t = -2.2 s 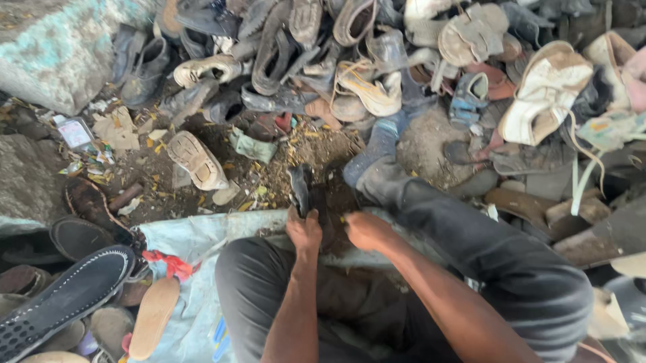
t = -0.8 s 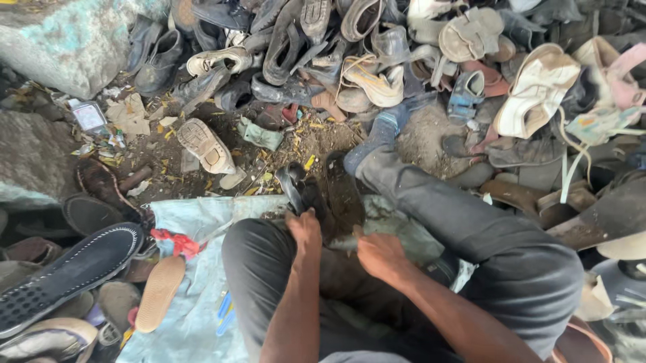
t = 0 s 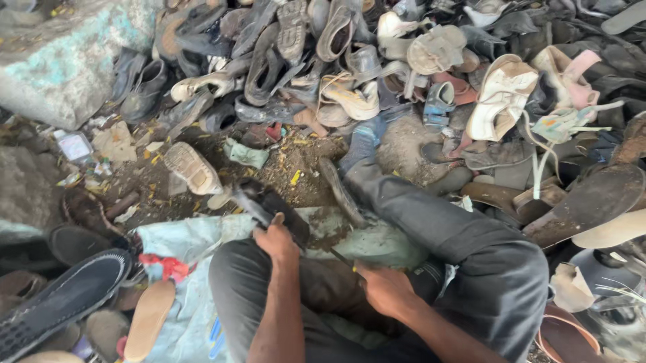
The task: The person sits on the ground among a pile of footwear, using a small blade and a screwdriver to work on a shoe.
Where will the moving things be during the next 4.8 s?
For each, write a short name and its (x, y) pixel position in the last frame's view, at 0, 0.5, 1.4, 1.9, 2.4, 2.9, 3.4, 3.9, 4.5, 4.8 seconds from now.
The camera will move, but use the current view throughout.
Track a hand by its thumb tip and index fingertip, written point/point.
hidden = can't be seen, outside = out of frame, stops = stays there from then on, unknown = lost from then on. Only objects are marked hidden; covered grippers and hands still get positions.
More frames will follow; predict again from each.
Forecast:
knife with yellow handle: (351, 266) (340, 256) (342, 274) (457, 160) (493, 123) (482, 110) (411, 120) (540, 86) (520, 105) (509, 113)
dirty brown shoe sole: (341, 194) (341, 194) (260, 212) hidden hidden hidden hidden hidden hidden hidden
white sneaker with loose lace: (501, 99) (501, 99) (501, 99) (501, 99) (470, 112) (308, 186) (308, 172) stops
shiny black shoe: (539, 98) (539, 98) (539, 98) (539, 98) (539, 98) (533, 106) (391, 116) (330, 197) stops
cream and pink shoe with tan sole: (563, 78) (563, 78) (563, 78) (563, 78) (563, 78) (563, 78) (563, 78) (570, 86) (552, 92) (547, 95)
pale green patterned sandal: (564, 123) (564, 123) (564, 123) (564, 123) (564, 123) (564, 123) (564, 123) (564, 123) (564, 123) (551, 129)
left hand: (278, 210)/(267, 212) (537, 220)/(544, 175) (238, 249)/(244, 222) (235, 222)/(247, 211) (308, 218)/(301, 214) (284, 218)/(275, 210) (278, 211)/(265, 207) (280, 209)/(266, 204) (294, 199)/(282, 189) (297, 207)/(290, 198)
right hand: (366, 284)/(356, 261) (347, 274)/(347, 258) (355, 291)/(352, 277) (438, 185)/(451, 181) (465, 136)/(473, 138) (472, 130)/(484, 128) (416, 158)/(415, 146) (540, 105)/(560, 92) (529, 122)/(535, 116) (526, 116)/(529, 108)

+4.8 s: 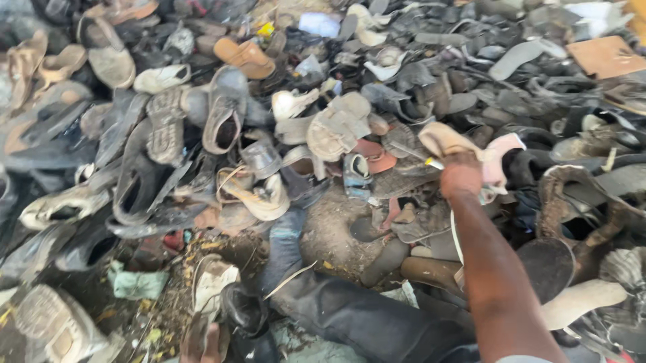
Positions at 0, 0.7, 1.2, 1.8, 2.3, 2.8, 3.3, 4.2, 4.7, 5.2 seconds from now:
knife with yellow handle: (430, 161) (288, 269) (474, 168) (430, 198) (374, 182) (453, 146) (342, 225) (422, 203) (355, 190) (423, 150)
cream and pink shoe with tan sole: (459, 154) (146, 295) (119, 296) stops
pale green patterned sandal: (464, 192) (444, 206) (432, 215) (620, 159) (620, 159) (620, 159) (620, 159) (620, 159) (620, 159) hidden
worn gray-brown shoe upper: (421, 222) (421, 222) (421, 222) (420, 225) (222, 262) (193, 264) (193, 264) (193, 264) hidden hidden
dusty dark shoe with ridged sole: (404, 177) (404, 177) (404, 177) (404, 177) (404, 177) (432, 153) (272, 247) (177, 309) (168, 321) (179, 306)
brown leather shoe: hidden hidden hidden hidden hidden (407, 178) (407, 178) (388, 195) (181, 279) (184, 276)
left hand: (220, 324)/(208, 318) (177, 327)/(189, 316) (192, 323)/(201, 312) (194, 324)/(200, 313) (186, 328)/(189, 314) (202, 329)/(196, 321) (187, 328)/(180, 321) (193, 321)/(181, 317) (192, 323)/(179, 316) (195, 333)/(182, 324)
right hand: (446, 164)/(447, 155) (311, 270)/(310, 261) (476, 193)/(475, 193) (434, 218)/(444, 205) (346, 206)/(355, 205) (419, 150)/(429, 158) (330, 243)/(333, 238) (381, 209)/(395, 210) (331, 203)/(331, 206) (404, 159)/(411, 163)

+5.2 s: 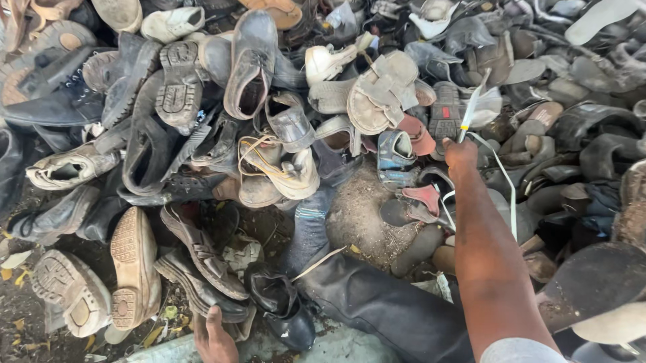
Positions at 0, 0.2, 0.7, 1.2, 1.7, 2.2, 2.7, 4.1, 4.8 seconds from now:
knife with yellow handle: (465, 124) (468, 133) (467, 134) (364, 159) (407, 152) (339, 159) (343, 316) (278, 214) (338, 280)
shiny black shoe: (281, 308) (281, 308) (281, 308) (281, 308) (281, 308) (281, 308) (281, 308) (212, 179) (213, 203)
dusty dark shoe with ridged sole: (200, 288) (199, 286) (200, 282) (199, 280) (205, 279) (215, 272) (190, 278) (213, 293) (308, 309)
gray shoe with red mark on sole: (445, 117) (445, 119) (448, 125) (229, 166) (167, 203) stops
small blue child's shoe: (396, 157) (396, 157) (396, 157) (396, 157) (389, 157) (253, 191) (259, 214) stops
left hand: (213, 305)/(199, 293) (210, 304)/(197, 294) (214, 297)/(198, 285) (212, 297)/(198, 285) (226, 302)/(215, 284) (230, 281)/(214, 267) (215, 285)/(199, 279) (234, 333)/(230, 305) (284, 319)/(282, 293)
right hand: (442, 133)/(449, 138) (442, 139)/(450, 139) (441, 138)/(454, 133) (356, 175)/(357, 156) (390, 164)/(412, 156) (317, 183)/(324, 171) (339, 342)/(343, 342) (255, 233)/(272, 225) (337, 296)/(342, 278)

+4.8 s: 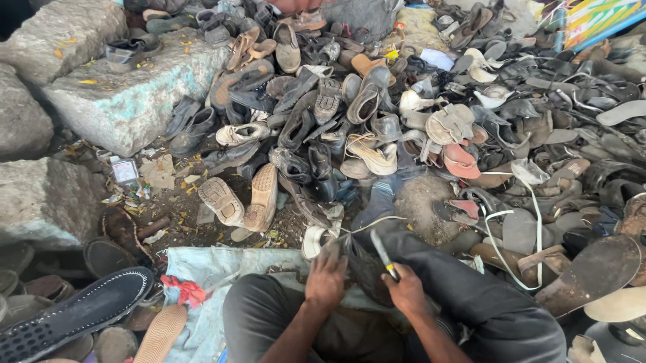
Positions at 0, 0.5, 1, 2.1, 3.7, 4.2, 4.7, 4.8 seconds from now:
knife with yellow handle: (388, 263) (408, 258) (402, 256) (359, 266) (363, 302) (363, 301) (367, 304) (373, 305)
dusty dark shoe with ridged sole: (363, 268) (369, 271) (363, 255) (360, 257) (343, 259) (343, 259) (343, 259) (353, 252)
left hand: (342, 275)/(344, 255) (353, 264)/(354, 255) (354, 268)/(347, 259) (350, 273)/(349, 271) unknown
right hand: (384, 276)/(391, 263) (404, 270)/(405, 266) (398, 274)/(399, 267) (363, 277)/(367, 275) (365, 312)/(370, 309) (364, 311)/(369, 307) (367, 313)/(373, 308) (375, 313)/(381, 309)

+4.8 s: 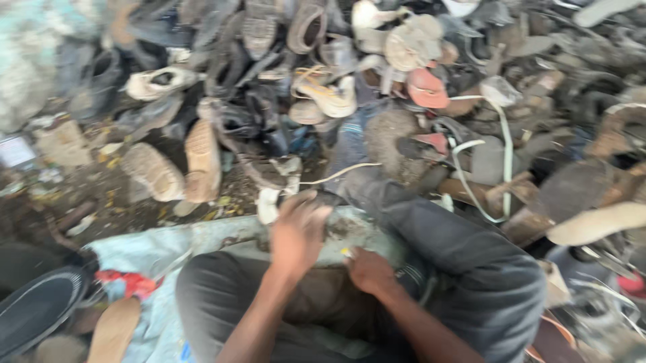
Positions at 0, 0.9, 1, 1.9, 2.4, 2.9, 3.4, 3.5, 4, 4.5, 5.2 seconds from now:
knife with yellow handle: (345, 252) (331, 246) (328, 243) (316, 257) (327, 263) (315, 278) (298, 272) (311, 257) (344, 271) (383, 255) (386, 252)
dusty dark shoe with ridged sole: (318, 205) (311, 215) (312, 217) (318, 221) (329, 225) (331, 222) (326, 222) (326, 223) (330, 217) (332, 219) (292, 227)
left hand: (324, 220)/(319, 204) (311, 220)/(309, 219) (311, 221)/(310, 220) (319, 227)/(318, 224) (330, 229)/(331, 226) (327, 226)/(328, 223) (317, 221)/(317, 217) (311, 222)/(312, 216) (321, 246)/(327, 238) (366, 241)/(350, 240) (324, 196)/(315, 205)
right hand: (348, 260)/(354, 254) (330, 250)/(333, 253) (328, 248)/(328, 255) (311, 270)/(308, 278) (319, 271)/(315, 279) (305, 282)/(300, 289) (297, 253)/(292, 255) (302, 260)/(299, 265) (343, 281)/(341, 285) (386, 268)/(393, 265) (390, 269)/(394, 275)

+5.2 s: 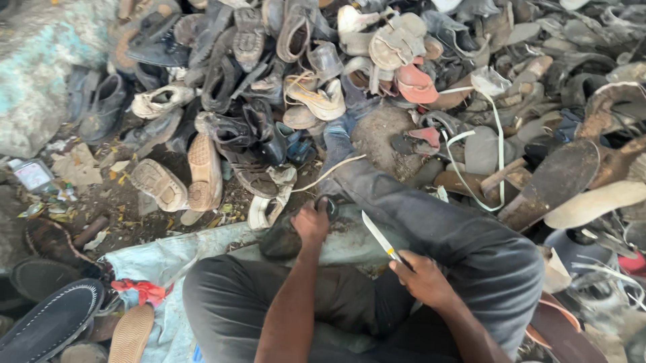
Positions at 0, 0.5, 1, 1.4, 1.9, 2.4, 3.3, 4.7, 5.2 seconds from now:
knife with yellow handle: (387, 248) (352, 235) (344, 249) (335, 256) (341, 235) (334, 227) (322, 244) (353, 278) (351, 287)
dusty dark shoe with ridged sole: (298, 230) (305, 212) (299, 203) (293, 207) (300, 204) (303, 203) (302, 201) (324, 210) (330, 216)
left hand: (324, 197)/(316, 206) (319, 205)/(318, 210) (305, 204)/(311, 204) (292, 200)/(299, 203) (313, 188)/(314, 197) (319, 213)/(315, 207) (310, 210)/(309, 208) (339, 209)/(316, 205) (324, 203)/(320, 214)
right hand: (391, 264)/(396, 270) (358, 245)/(357, 232) (348, 255)/(345, 244) (339, 264)/(336, 257) (343, 245)/(344, 238) (335, 236)/(334, 229) (325, 257)/(327, 252) (355, 288)/(358, 283) (353, 298)/(355, 284)

